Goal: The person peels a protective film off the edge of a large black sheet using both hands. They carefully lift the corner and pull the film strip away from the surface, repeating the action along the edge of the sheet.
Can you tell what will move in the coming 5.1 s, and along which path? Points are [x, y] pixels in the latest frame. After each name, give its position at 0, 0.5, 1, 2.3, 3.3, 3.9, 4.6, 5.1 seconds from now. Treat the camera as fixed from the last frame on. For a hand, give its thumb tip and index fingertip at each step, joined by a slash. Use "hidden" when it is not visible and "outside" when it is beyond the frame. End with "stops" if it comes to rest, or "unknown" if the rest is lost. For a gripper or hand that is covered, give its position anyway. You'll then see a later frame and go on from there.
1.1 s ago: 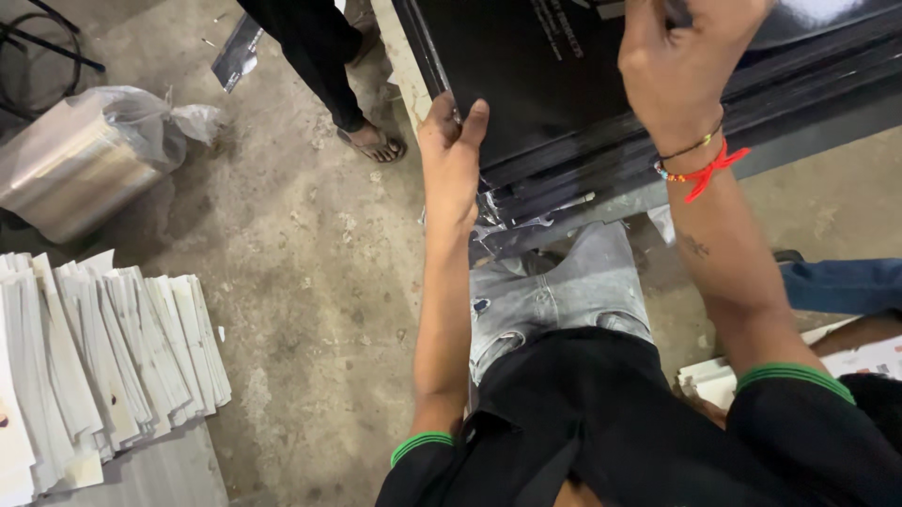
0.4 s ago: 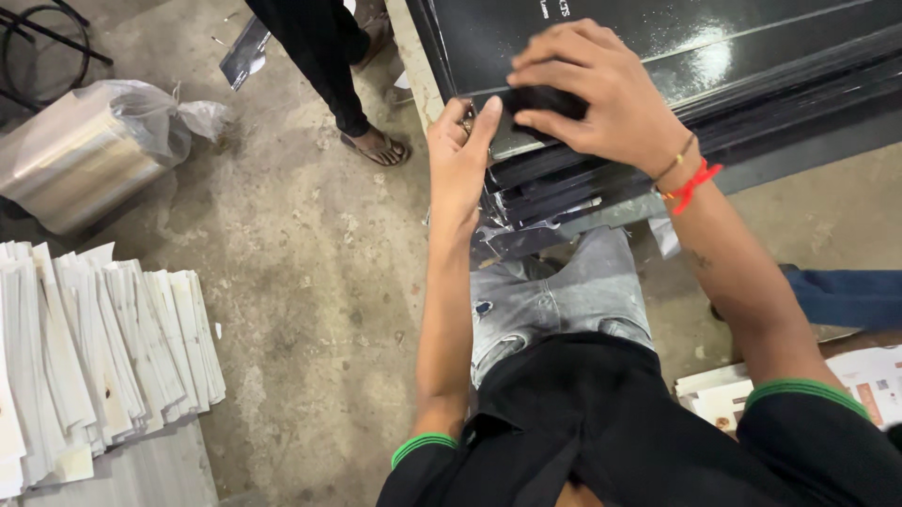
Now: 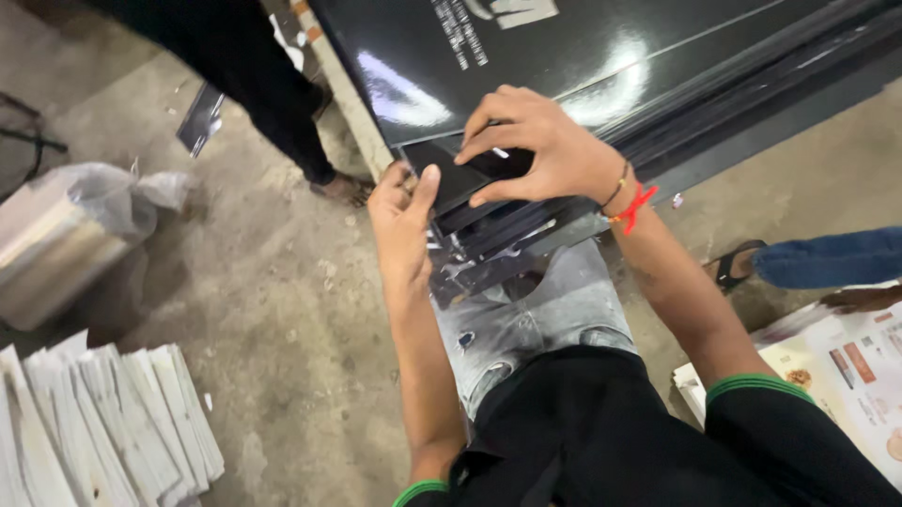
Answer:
glossy black printed sheet: [620, 96] [601, 82] [567, 63] [559, 47] stops
glossy black printed sheet: hidden hidden [452, 168] [580, 118] [608, 115] stops
left hand: [434, 169]/[433, 161] [427, 167]/[424, 180] [427, 180]/[425, 172] [431, 177]/[429, 183] [406, 173]/[423, 152] [400, 178]/[422, 161] stops
right hand: [477, 205]/[467, 161] [477, 198]/[461, 154] [471, 131]/[482, 118] [464, 203]/[440, 147] [464, 190]/[455, 154] [470, 192]/[458, 152] stops

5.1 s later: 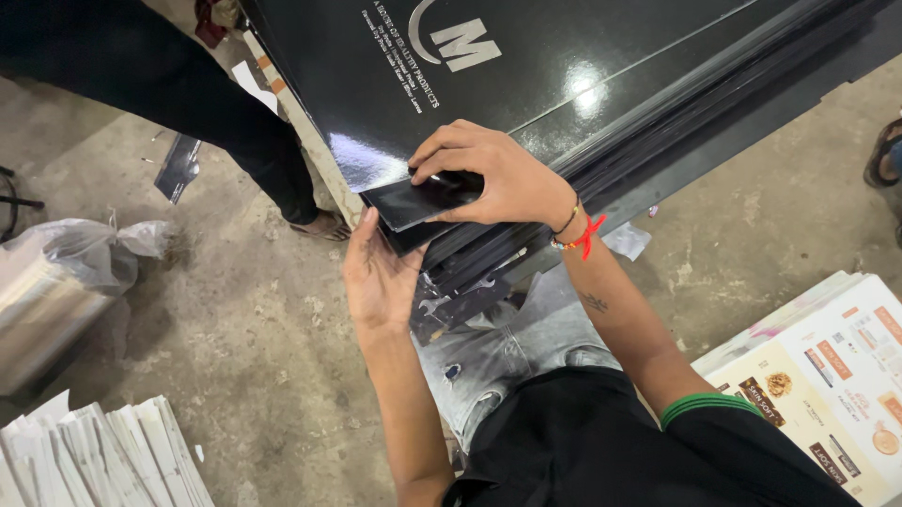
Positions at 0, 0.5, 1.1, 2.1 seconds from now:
right hand: [438, 222]/[420, 181] [441, 217]/[420, 177] [444, 204]/[432, 182] [446, 206]/[436, 176]

